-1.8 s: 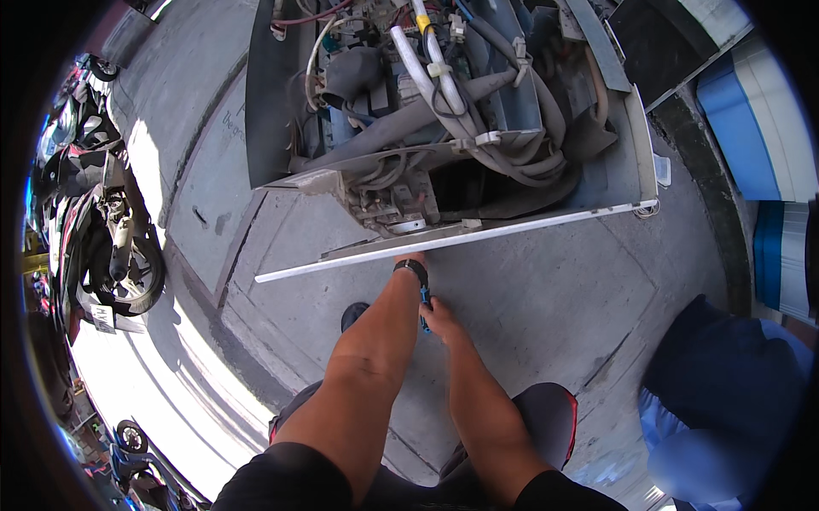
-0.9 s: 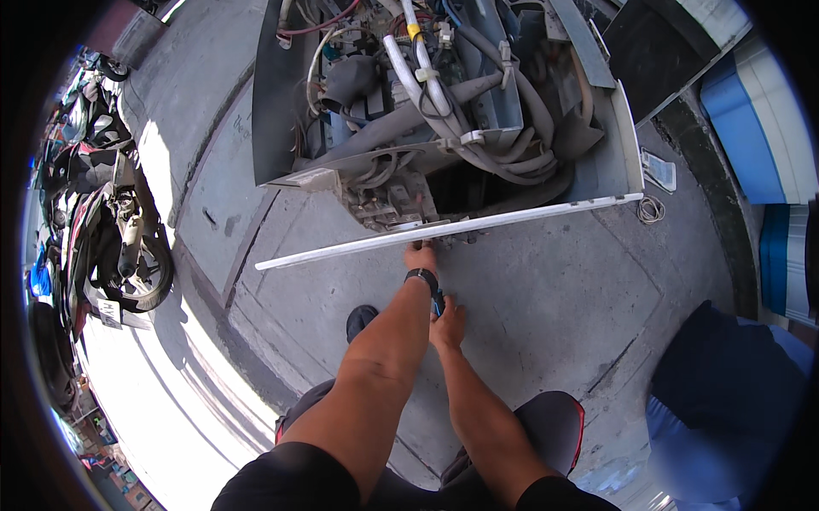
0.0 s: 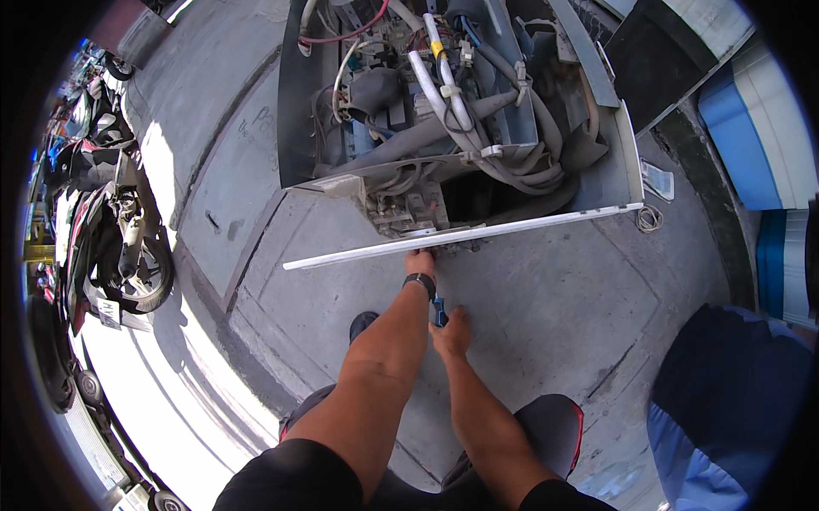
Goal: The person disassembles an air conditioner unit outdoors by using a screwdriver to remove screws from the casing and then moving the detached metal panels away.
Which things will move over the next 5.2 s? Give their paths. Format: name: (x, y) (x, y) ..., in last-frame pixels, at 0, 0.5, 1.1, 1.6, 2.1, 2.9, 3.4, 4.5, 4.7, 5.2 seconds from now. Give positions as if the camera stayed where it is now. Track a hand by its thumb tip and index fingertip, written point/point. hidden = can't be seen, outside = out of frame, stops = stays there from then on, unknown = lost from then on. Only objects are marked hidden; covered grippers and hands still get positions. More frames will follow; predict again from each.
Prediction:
blue and black screwdriver: (439, 305) (437, 311) (430, 304) (440, 308) (514, 361) (626, 301) (665, 223) (546, 189) (545, 190) (542, 195)
left hand: (427, 239)/(431, 241) (431, 239)/(433, 240) (419, 239)/(424, 239) (427, 242)/(433, 243) (425, 296)/(429, 305) (567, 270)/(572, 273) (572, 199)/(579, 204) (489, 205)/(483, 205) (488, 203)/(481, 203) (484, 205)/(476, 206)
right hand: (431, 322)/(453, 313) (430, 320)/(443, 314) (419, 310)/(437, 303) (434, 315)/(445, 304) (519, 375)/(513, 367) (634, 316)/(629, 298) (684, 235)/(669, 221) (555, 188)/(546, 185) (554, 189)/(544, 184) (547, 189)/(545, 198)

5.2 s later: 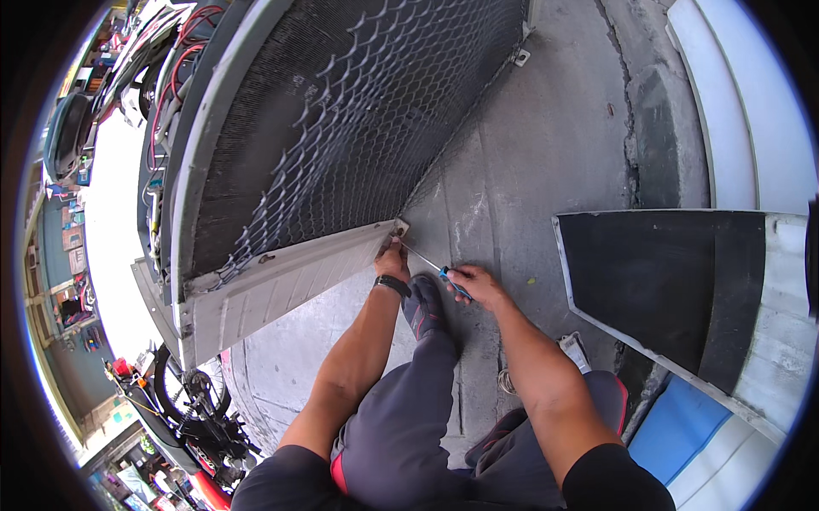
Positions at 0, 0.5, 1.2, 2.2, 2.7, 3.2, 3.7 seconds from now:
left hand: (398, 235)/(393, 230) (402, 235)/(396, 232) (374, 268)/(368, 266) (375, 265)/(369, 261) (410, 244)/(414, 249) (407, 243)/(411, 243) (407, 238)/(410, 240)

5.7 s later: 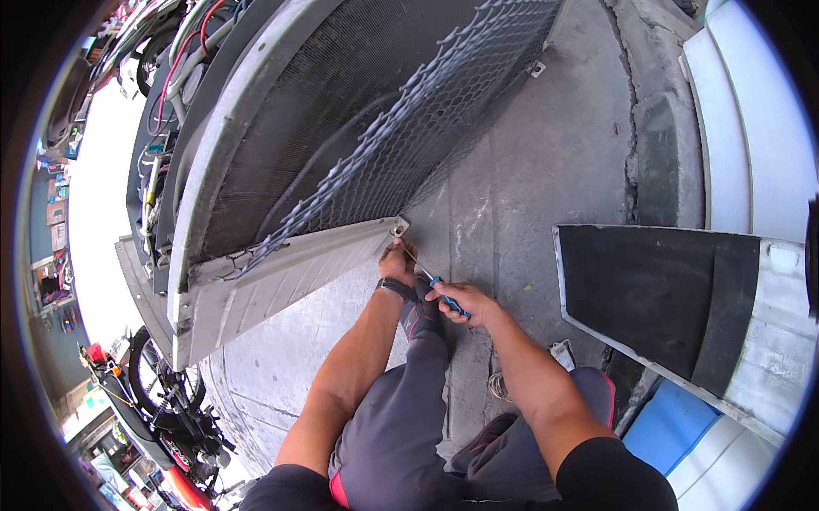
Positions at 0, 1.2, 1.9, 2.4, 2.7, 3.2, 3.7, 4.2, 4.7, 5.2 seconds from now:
blue and black screwdriver: (435, 282) (441, 279) (447, 278) (441, 280) (447, 279) (449, 280) (449, 278) (451, 280) (448, 280) (459, 278)
right hand: (439, 285)/(433, 299) (438, 288)/(451, 281) (458, 272)/(452, 286) (446, 286)/(449, 283) (444, 287)/(457, 283) (446, 292)/(462, 281) (458, 299)/(471, 283) (454, 299)/(468, 275) (454, 299)/(463, 280) (461, 290)/(473, 284)

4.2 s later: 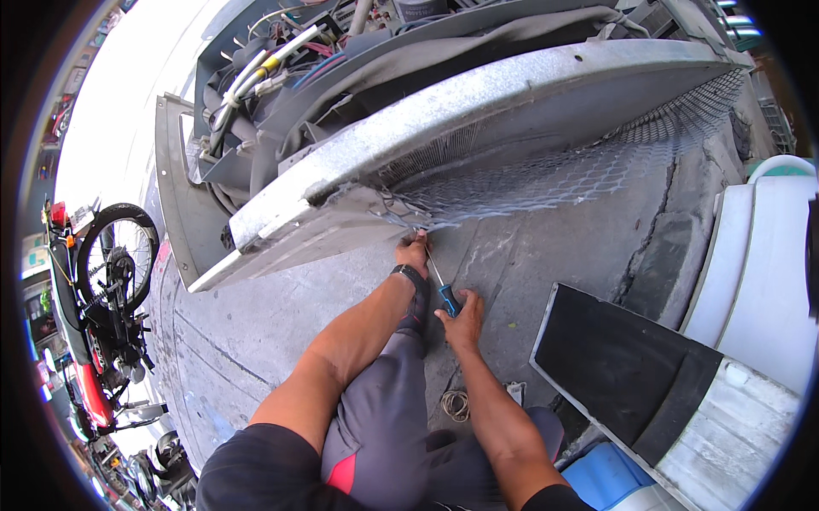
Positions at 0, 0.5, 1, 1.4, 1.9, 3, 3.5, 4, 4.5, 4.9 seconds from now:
blue and black screwdriver: (445, 291) (443, 291) (464, 294) (457, 290) (455, 290) (455, 286) (458, 287) (456, 288) (460, 289) (463, 286)
left hand: (420, 229)/(420, 233) (415, 223)/(420, 224) (421, 229)/(429, 229) (427, 222)/(434, 220) (424, 217)/(430, 219) (425, 220)/(428, 224) (437, 225)/(434, 231) (428, 226)/(429, 228) (437, 227)/(434, 234) (438, 230)/(436, 235)
right hand: (441, 309)/(463, 293) (442, 309)/(457, 296) (463, 305)/(473, 304) (456, 301)/(464, 299) (468, 293)/(457, 302) (463, 291)/(459, 296) (460, 299)/(466, 284) (461, 305)/(452, 296) (469, 297)/(471, 280) (466, 302)/(478, 283)

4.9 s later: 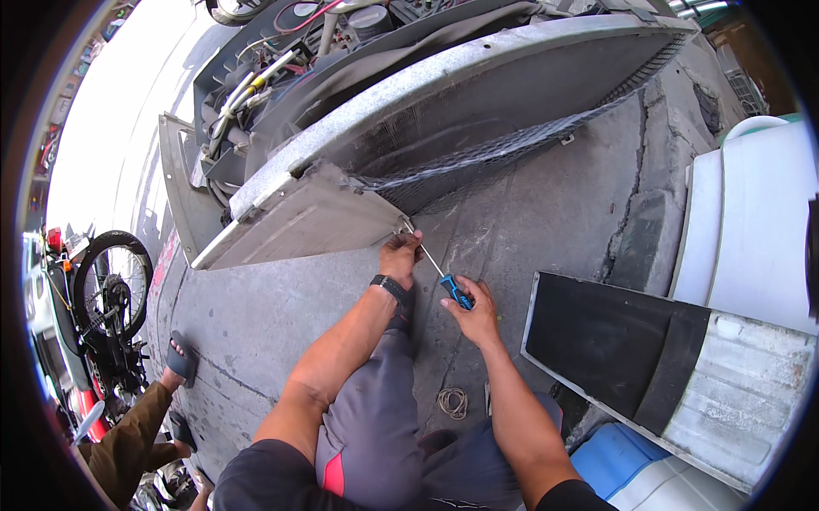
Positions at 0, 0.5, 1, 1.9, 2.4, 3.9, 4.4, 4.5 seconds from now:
blue and black screwdriver: (447, 281) (444, 284) (448, 311) (429, 318) (422, 312) (431, 324) (435, 315) (445, 315)
left hand: (419, 232)/(417, 236) (402, 216)/(403, 218) (404, 229)/(409, 228) (371, 200)/(384, 180) (363, 196)/(378, 180) (271, 238)/(255, 210) (258, 184)/(250, 174) (237, 174)/(236, 163)
right hand: (450, 296)/(460, 277) (442, 303)/(462, 284) (446, 332)/(464, 313) (430, 348)/(443, 323) (422, 342)/(429, 325) (450, 332)/(444, 340) (434, 334)/(454, 320) (455, 332)/(452, 318)

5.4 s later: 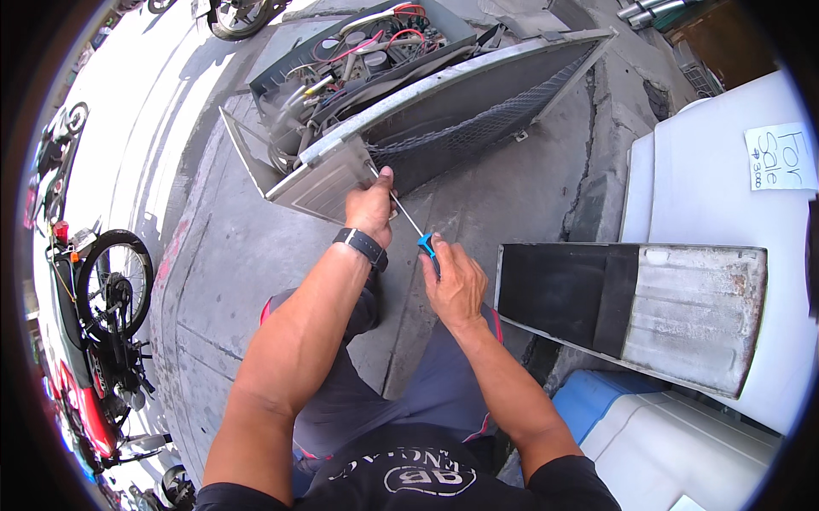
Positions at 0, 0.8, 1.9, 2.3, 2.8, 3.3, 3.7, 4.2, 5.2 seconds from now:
blue and black screwdriver: (425, 241) (413, 250) (421, 248) (415, 244) (435, 250) (471, 303) (479, 298) (385, 294) (371, 279)
left hand: (387, 168)/(389, 179) (379, 168)/(380, 180) (384, 164)/(388, 175) (383, 165)/(388, 169) (383, 174)/(391, 172) (415, 198)/(422, 221) (274, 168)/(253, 230) (333, 210)/(348, 219) (321, 200)/(326, 201)
right hand: (420, 258)/(429, 241) (437, 268)/(427, 257) (421, 284)/(435, 259) (440, 271)/(421, 267) (446, 285)/(442, 269) (453, 336)/(457, 316) (442, 311)/(454, 323) (390, 306)/(401, 293) (379, 290)/(374, 293)

